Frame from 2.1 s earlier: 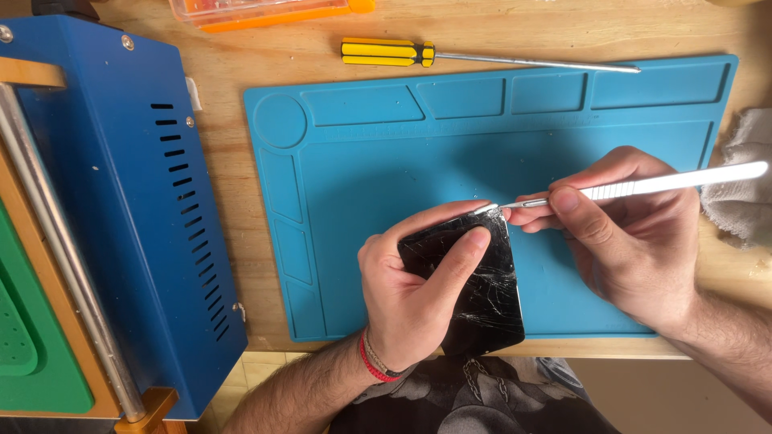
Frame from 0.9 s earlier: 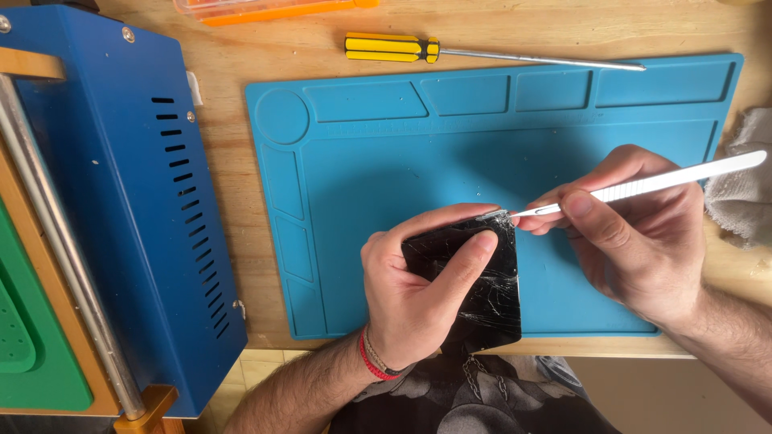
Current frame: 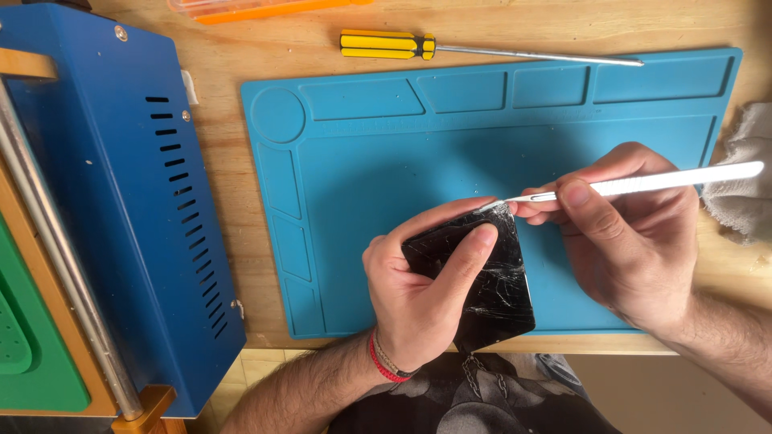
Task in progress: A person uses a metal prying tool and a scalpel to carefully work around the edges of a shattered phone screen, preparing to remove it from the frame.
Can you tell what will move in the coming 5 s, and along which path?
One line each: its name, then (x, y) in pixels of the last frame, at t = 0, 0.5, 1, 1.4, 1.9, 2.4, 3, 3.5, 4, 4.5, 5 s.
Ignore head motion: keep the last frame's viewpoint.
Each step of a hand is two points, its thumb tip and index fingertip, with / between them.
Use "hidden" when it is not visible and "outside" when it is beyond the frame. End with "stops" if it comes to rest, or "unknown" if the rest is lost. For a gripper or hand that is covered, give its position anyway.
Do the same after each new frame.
cracked black phone screen: (478, 277) (477, 277) (481, 272) (483, 273) (483, 276) (478, 275) (482, 254) (482, 255) (480, 253) (491, 246) (490, 246)
metal scalpel: (635, 184) (632, 187) (629, 189) (624, 187) (622, 187) (616, 179) (657, 138) (669, 154) (666, 158) (663, 158) (657, 156)
left hand: (488, 230)/(490, 204) (485, 227)/(487, 201) (487, 226)/(488, 199) (484, 223)/(487, 197) (483, 224)/(487, 199) (485, 227)/(485, 201) (511, 184)/(513, 161) (514, 187)/(521, 165) (509, 185)/(516, 162) (515, 182)/(517, 155) (515, 181)/(517, 157)
right hand: (573, 191)/(572, 193) (565, 193)/(566, 197) (563, 191)/(559, 198) (556, 188)/(554, 195) (552, 195)/(552, 193) (552, 191)/(548, 191) (585, 143)/(581, 149) (576, 159)/(597, 157) (573, 157)/(600, 157) (574, 153)/(601, 156) (572, 156)/(594, 159)

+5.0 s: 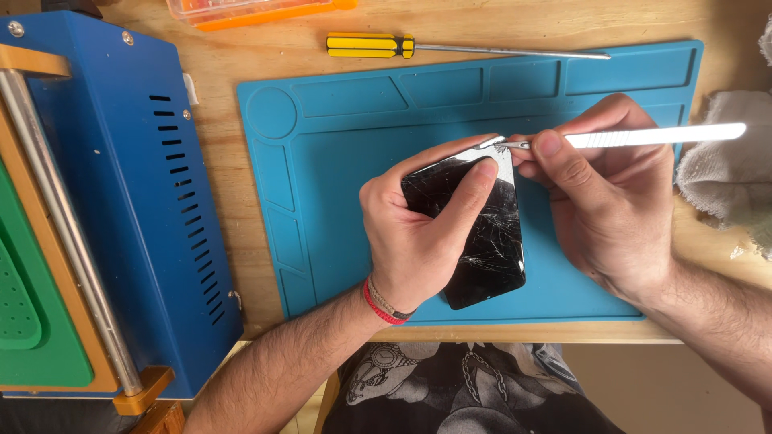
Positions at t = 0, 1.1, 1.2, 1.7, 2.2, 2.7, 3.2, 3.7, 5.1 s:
cracked black phone screen: (469, 225) (468, 227) (467, 228) (460, 239) (463, 239) (462, 239) (462, 240) (462, 240) (454, 242)
metal scalpel: (622, 137) (630, 128) (637, 128) (650, 160) (655, 165) (653, 164) (652, 162) (651, 162) (647, 111)
left hand: (490, 162)/(493, 141) (489, 162)/(495, 141) (490, 164)/(499, 142) (501, 183)/(509, 164) (504, 188)/(512, 169) stops
right hand: (546, 141)/(566, 143) (560, 151)/(568, 141) (565, 152)/(576, 141) (572, 171)/(582, 158) (568, 171)/(559, 171) (570, 170)/(561, 173) (575, 168)/(560, 170) (568, 168)/(556, 171) (550, 158)/(549, 153)

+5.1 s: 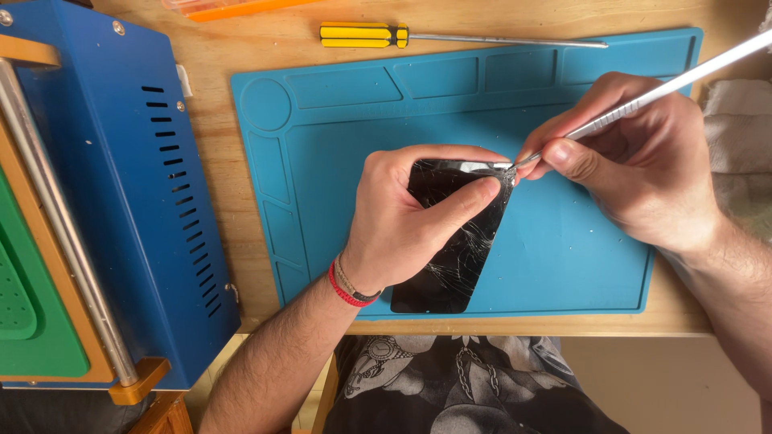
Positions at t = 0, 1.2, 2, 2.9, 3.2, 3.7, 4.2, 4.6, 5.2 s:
metal scalpel: (643, 101) (627, 95) (638, 100) (627, 97) (626, 102) (594, 115) (576, 119) (576, 119) (598, 118)
left hand: (499, 181)/(504, 164) (497, 184)/(499, 170) (495, 181)/(499, 167) (496, 183)/(501, 169) (497, 187)/(502, 171) (497, 198)/(502, 182) (498, 203)/(505, 193) (500, 206)/(507, 199) (497, 193)/(500, 179)
right hand: (546, 150)/(546, 145) (547, 155)/(553, 146) (541, 151)/(546, 148) (549, 145)/(551, 149) (555, 151)/(560, 138) (537, 163)/(542, 153) (533, 171)/(537, 160) (536, 176)/(536, 167) (536, 159)/(554, 149)

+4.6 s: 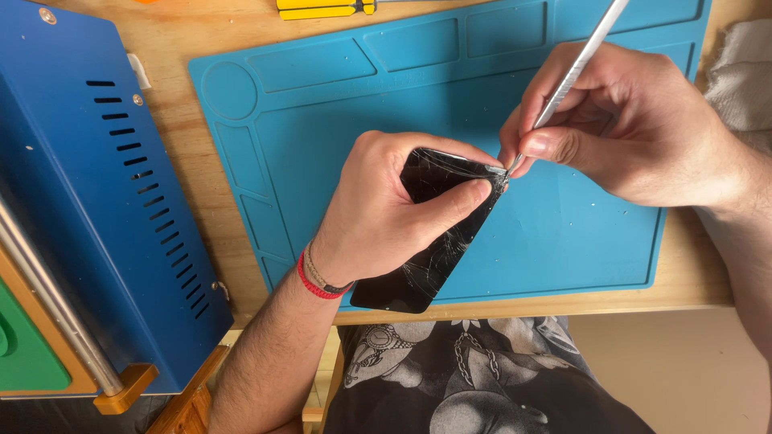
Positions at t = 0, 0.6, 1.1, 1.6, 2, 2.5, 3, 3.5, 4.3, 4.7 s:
metal scalpel: (572, 75) (597, 70) (591, 69) (593, 67) (590, 72) (596, 72) (594, 72) (587, 79) (597, 74) (588, 80)
left hand: (488, 181)/(497, 173) (484, 166)/(487, 151) (483, 157)/(485, 144) (484, 161)/(487, 144) (479, 162)/(487, 145) (481, 164)/(486, 150) (483, 169)/(491, 161) (485, 177)/(496, 170) (486, 174)/(491, 168) (482, 176)/(490, 167)
right hand: (529, 144)/(529, 134) (528, 125)/(548, 111) (521, 121)/(538, 108) (534, 114)/(541, 107) (531, 126)/(545, 106) (530, 126)/(547, 106) (536, 133)/(547, 114) (540, 139)/(557, 120) (537, 141)/(559, 123) (548, 142)/(557, 126)

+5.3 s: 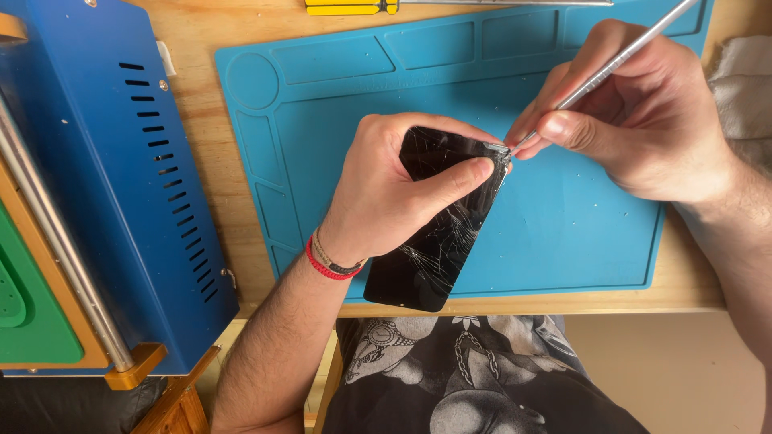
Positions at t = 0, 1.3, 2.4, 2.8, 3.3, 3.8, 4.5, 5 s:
cracked black phone screen: (434, 219) (433, 219) (455, 203) (461, 196) (461, 195) (421, 188) (414, 196) (414, 198)
metal scalpel: (607, 72) (594, 76) (631, 69) (636, 89) (636, 98) (635, 85) (529, 146) (532, 138)
left hand: (494, 164)/(498, 154) (493, 165)/(500, 153) (486, 137)/(489, 115) (479, 131)/(479, 108) (474, 128)/(472, 107) (416, 114)/(420, 98) stops
right hand: (547, 129)/(568, 112) (551, 127)/(571, 113) (552, 107)/(577, 93) (550, 105)/(578, 98) (548, 109)/(577, 102) (551, 61)/(564, 55) (511, 103)/(501, 95) (515, 96)/(499, 88)

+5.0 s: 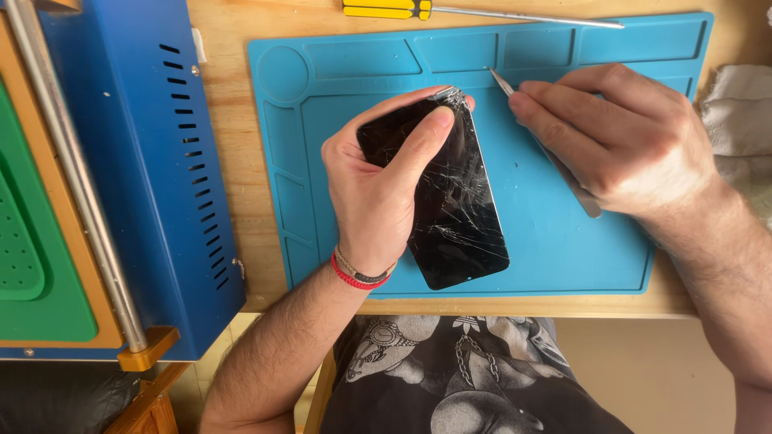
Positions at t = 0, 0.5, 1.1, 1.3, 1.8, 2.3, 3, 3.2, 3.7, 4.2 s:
cracked black phone screen: (439, 190) (441, 191) (446, 193) (447, 192) (449, 198) (477, 228) (472, 224) (472, 227) (462, 229) (458, 231)
metal scalpel: (546, 143) (614, 120) (564, 113) (535, 127) (589, 171) (616, 156) (610, 155) (609, 156) (604, 159) (586, 163)
left hand: (448, 112)/(454, 99) (452, 113)/(459, 99) (466, 117)/(469, 105) (466, 116)/(470, 104) (471, 121)/(476, 108) (524, 176)/(522, 163) (519, 171)/(516, 165) (522, 172)/(518, 169) (516, 170)/(510, 174) (513, 177)/(508, 181)
right hand: (533, 103)/(519, 96) (549, 102)/(550, 94) (530, 90)/(529, 76) (521, 91)/(511, 83) (569, 150)/(559, 136) (543, 171)/(538, 157) (547, 154)/(536, 167) (537, 163)/(538, 169) (536, 165)/(529, 177) (534, 172)/(530, 174)

